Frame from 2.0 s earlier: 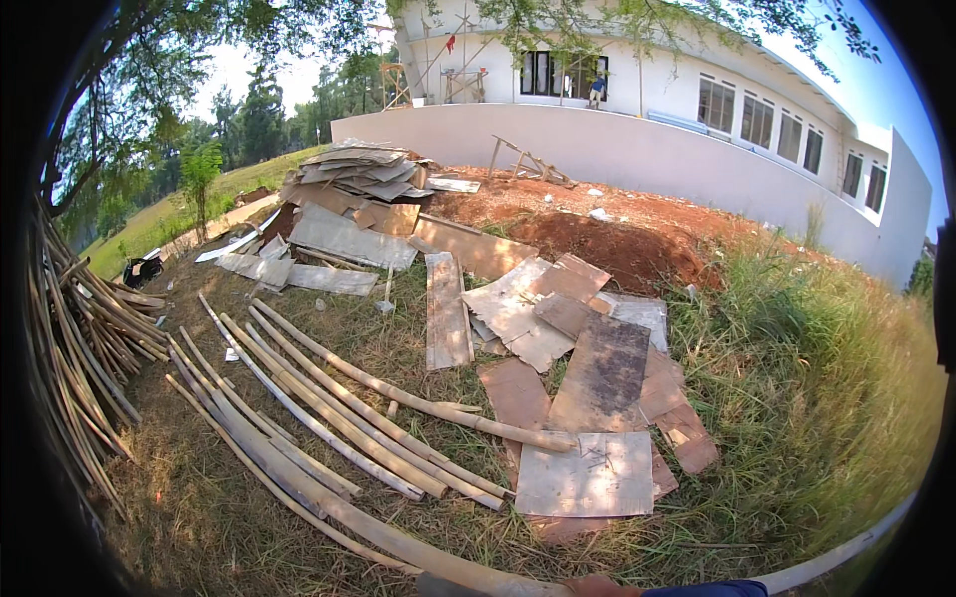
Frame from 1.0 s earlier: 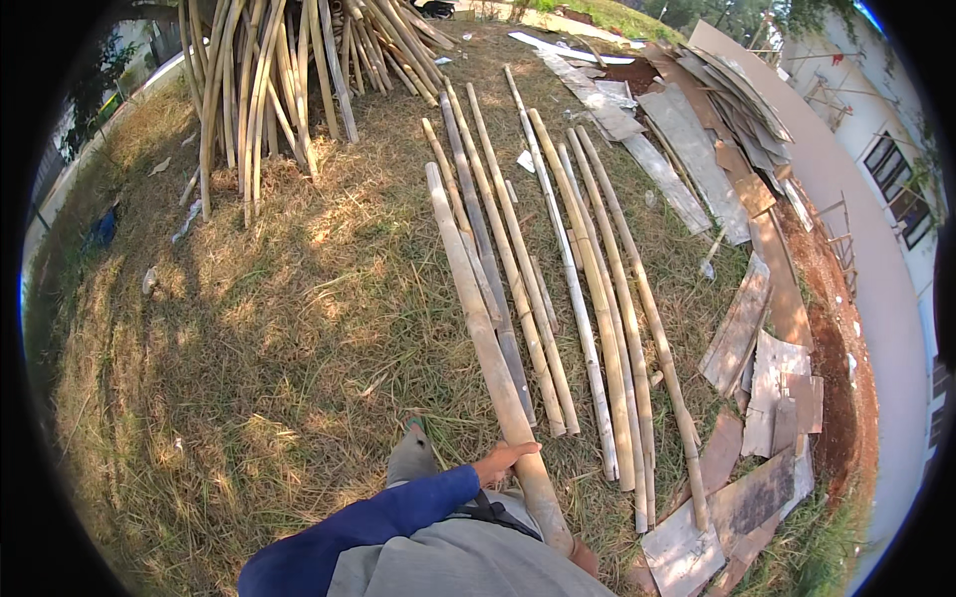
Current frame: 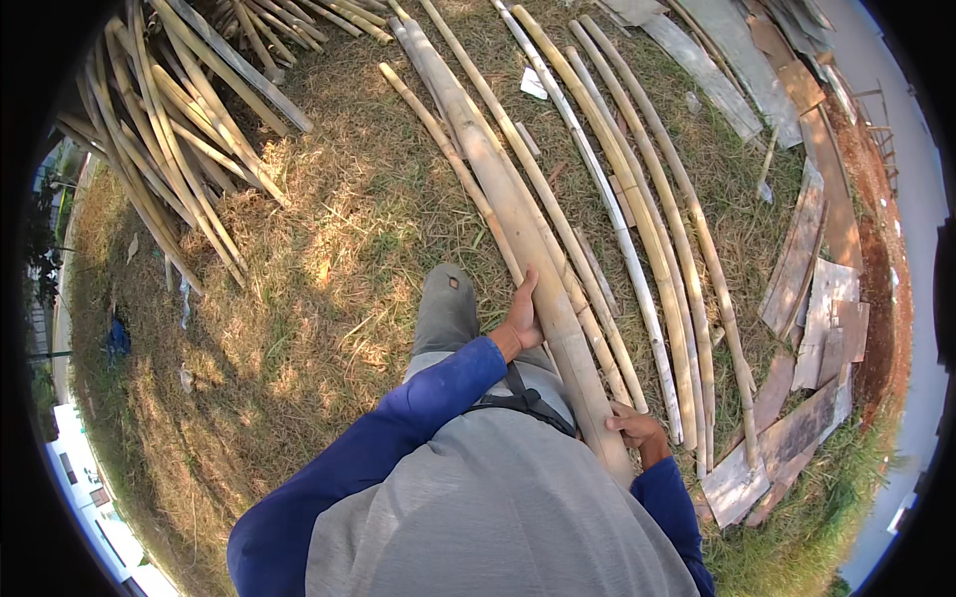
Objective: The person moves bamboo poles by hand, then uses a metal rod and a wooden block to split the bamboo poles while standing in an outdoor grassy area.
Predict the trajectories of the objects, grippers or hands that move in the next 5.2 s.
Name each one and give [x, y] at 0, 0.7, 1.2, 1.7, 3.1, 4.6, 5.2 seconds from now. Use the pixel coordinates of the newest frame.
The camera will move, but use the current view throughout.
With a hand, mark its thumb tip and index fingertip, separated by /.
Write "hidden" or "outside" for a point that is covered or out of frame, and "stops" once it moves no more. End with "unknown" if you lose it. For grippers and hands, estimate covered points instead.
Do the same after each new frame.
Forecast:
thick grey-tan bamboo pole: [530, 254] [468, 134] [469, 99] [481, 94] [528, 227] stops
yellow-tan bamboo pole: [481, 204] [481, 204] [481, 204] [481, 204] [481, 204] [463, 151] [493, 219]
left hand: [519, 266]/[563, 287] [468, 143]/[493, 159] [486, 121]/[494, 140] [415, 129]/[410, 138] [423, 247]/[407, 216] [417, 235]/[392, 228] [406, 238]/[385, 220]
right hand: [602, 426]/[583, 416] [519, 300]/[555, 273] [510, 234]/[540, 226] [495, 117]/[508, 111] [507, 308]/[516, 307] [510, 232]/[524, 221] [464, 186]/[470, 180]

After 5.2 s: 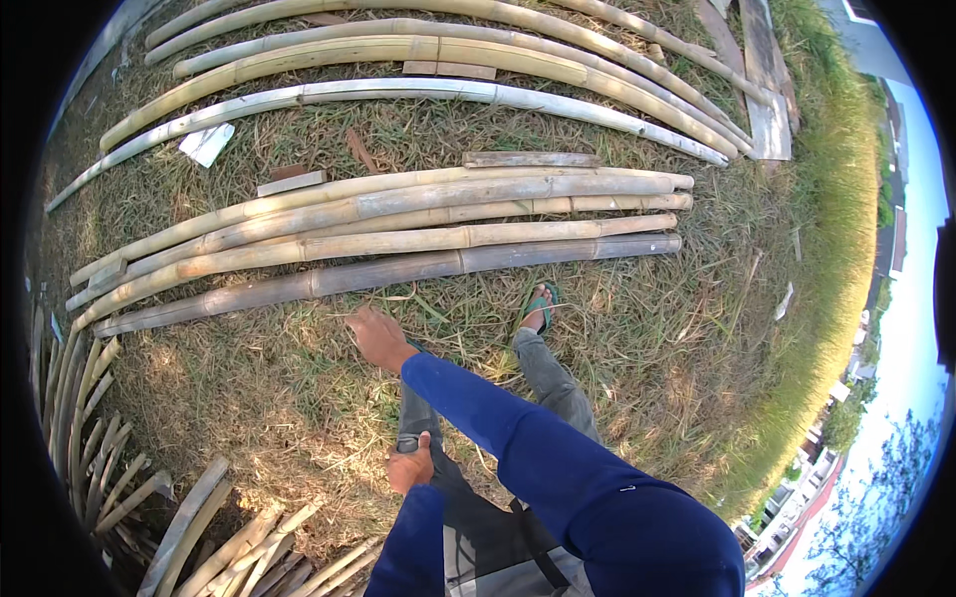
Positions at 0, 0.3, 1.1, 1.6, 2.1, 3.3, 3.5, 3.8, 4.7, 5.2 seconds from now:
ribbed metal rod: hidden hidden hidden hidden hidden [821, 192] [821, 192] [809, 186] [853, 201] hidden
short wooden block: hidden hidden hidden [795, 236] [795, 236] [795, 236] [795, 236] [793, 235] [839, 196] [849, 191]
left hand: [426, 436]/[389, 449] [427, 425]/[384, 436] [493, 364]/[466, 361] [555, 310]/[533, 311] [739, 238]/[727, 236] [817, 196]/[814, 197] [795, 186]/[791, 184] [779, 175]/[778, 169] [842, 203]/[832, 199] [858, 199]/[850, 202]
right hand: [357, 336]/[347, 319] [528, 349]/[525, 335] [558, 434]/[557, 433] [597, 431]/[588, 433] [733, 374]/[727, 372] [812, 235]/[810, 234] [789, 233]/[785, 236] [784, 227]/[778, 239] [835, 195]/[830, 195] [841, 191]/[836, 189]

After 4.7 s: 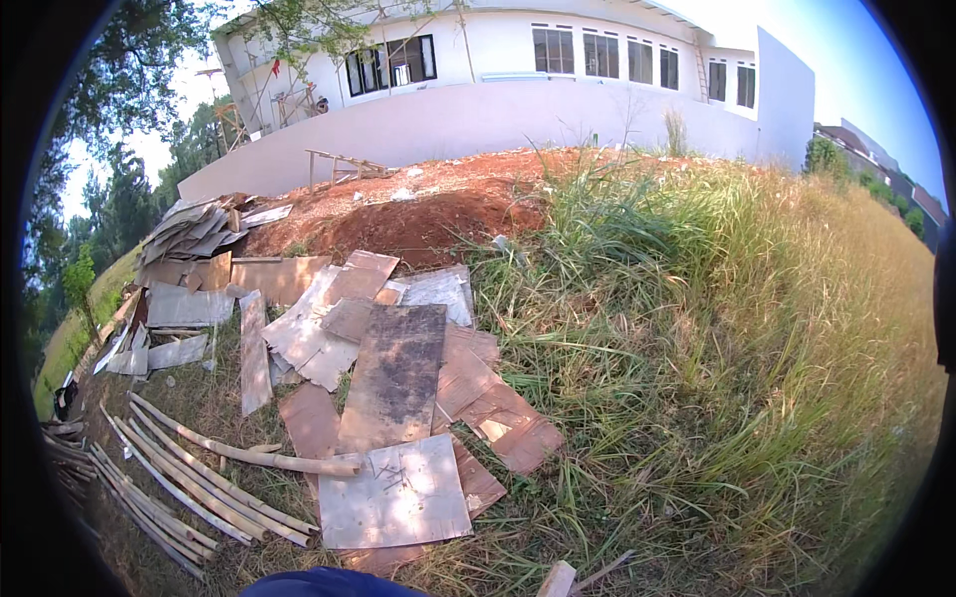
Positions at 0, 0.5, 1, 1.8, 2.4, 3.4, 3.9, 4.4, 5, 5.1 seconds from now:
thick grey-tan bamboo pole: [154, 504] [154, 504] [154, 504] [154, 504] [154, 504] [154, 504] [141, 503] [134, 492] [147, 514] [149, 518]
ribbed metal rod: [600, 573] hidden hidden [168, 529] [141, 522] [189, 570] [221, 572] [240, 553] [232, 556] [227, 554]
short wooden block: [557, 581] [448, 579] [268, 582] hidden hidden [149, 569] [164, 562] stops
left hand: outside/[533, 594] [454, 596]/outside outside unknown
right hand: [524, 586]/[525, 588] [424, 583]/[434, 582] outside [197, 577]/[206, 580] [154, 542]/[159, 543] [140, 550]/[151, 554] [135, 541]/[142, 547] [148, 546]/[153, 551] [146, 535]/[154, 541] [142, 529]/[149, 536]

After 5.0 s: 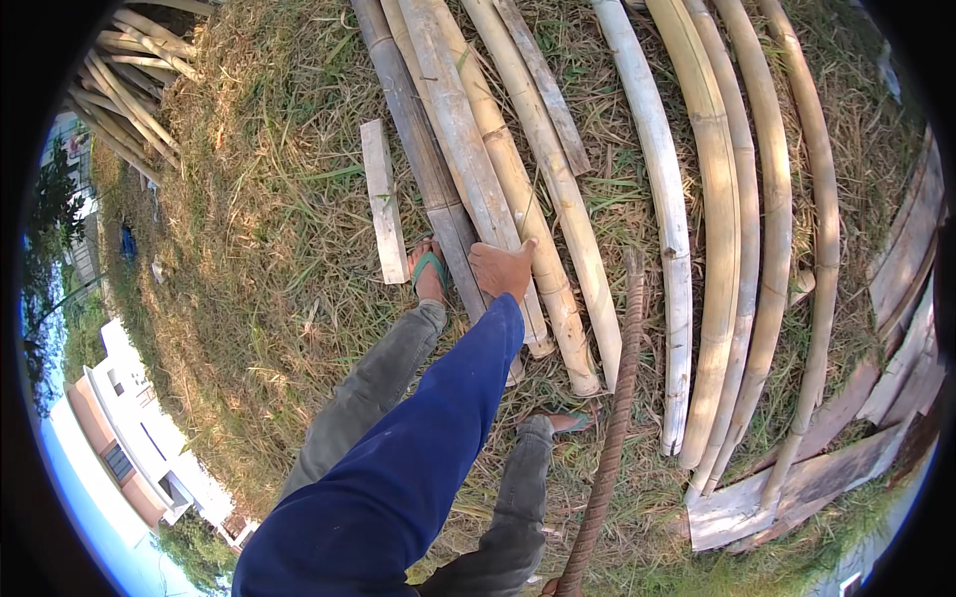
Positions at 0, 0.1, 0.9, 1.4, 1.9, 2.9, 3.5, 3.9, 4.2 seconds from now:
thick grey-tan bamboo pole: [445, 93] [443, 100] [430, 67] [421, 60] [421, 63] [424, 42] stops
ribbed metal rod: [617, 425] [607, 410] [453, 292] [443, 265] [435, 272] [470, 252] [464, 242] [435, 224] [424, 229]
short wooden block: [384, 201] [384, 201] [384, 201] [384, 201] [384, 201] [384, 188] [352, 209] [403, 165] [417, 158]
left hand: [531, 243]/[487, 249] [529, 243]/[486, 249] [499, 269]/[476, 254] [510, 271]/[473, 256] [510, 270]/[474, 254] [413, 241]/[380, 240] [348, 276]/[331, 258] [378, 210]/[382, 176] [389, 195]/[397, 162]
right hand: [536, 594]/[542, 582] [535, 592]/[538, 582] [449, 423]/[448, 437] [427, 384]/[439, 405] [425, 393]/[431, 409] [447, 388]/[460, 406] [444, 385]/[454, 406] [375, 374]/[401, 417] [344, 362]/[392, 408]

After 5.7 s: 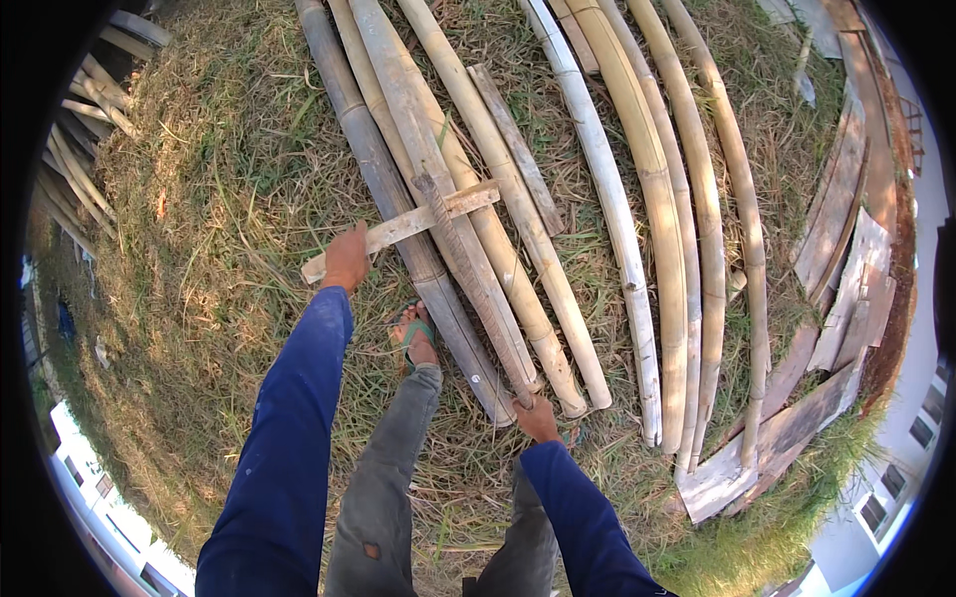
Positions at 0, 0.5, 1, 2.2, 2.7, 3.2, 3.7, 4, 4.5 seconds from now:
white cracked bamboo pole: [602, 161] [602, 161] [602, 161] [602, 161] [602, 161] [602, 161] [602, 161] [588, 145] [588, 159]
ribbed metal rod: [488, 306] [499, 353] [636, 561] [664, 574] [676, 576] [684, 569] [627, 510] [609, 472] [609, 472]
left hand: [365, 258]/[366, 227] [402, 181]/[410, 193] [517, 346]/[506, 348] [396, 430]/[383, 426] [428, 482]/[418, 471] [488, 489]/[473, 474] [600, 384]/[608, 362] [618, 341]/[638, 326] [613, 344]/[637, 340]
right hand: [514, 400]/[516, 396] [525, 436]/[533, 430] [534, 549]/[535, 546] [558, 581]/[551, 584] [574, 576]/[570, 571] [585, 570]/[579, 569] [544, 537]/[549, 536] [551, 457]/[565, 459] [609, 451]/[644, 451]

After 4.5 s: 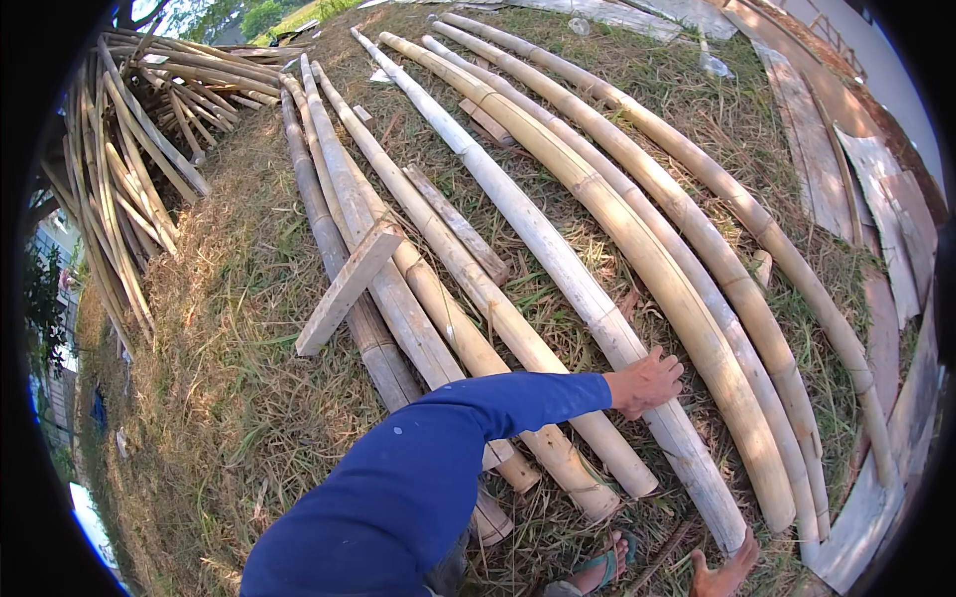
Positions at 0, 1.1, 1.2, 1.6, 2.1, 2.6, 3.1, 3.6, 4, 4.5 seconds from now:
white cracked bamboo pole: [530, 224] [566, 340] [556, 303] [507, 243] [549, 245] [568, 281] [566, 271] [662, 367] [624, 350] [605, 339]
left hand: [634, 406]/[663, 385] [584, 355]/[612, 339] [586, 365]/[613, 345] [584, 414]/[621, 388] [672, 405]/[699, 353] [658, 398]/[677, 363] [596, 353]/[629, 327] [715, 506]/[741, 485] [608, 361]/[644, 328] [599, 362]/[636, 329]
right hand: [690, 561]/[745, 538] [686, 532]/[724, 511] [681, 536]/[730, 507] [621, 495]/[676, 430] outside/[794, 568] [651, 455]/[680, 408] [735, 574]/[736, 529] outside outside [601, 586]/[619, 591]

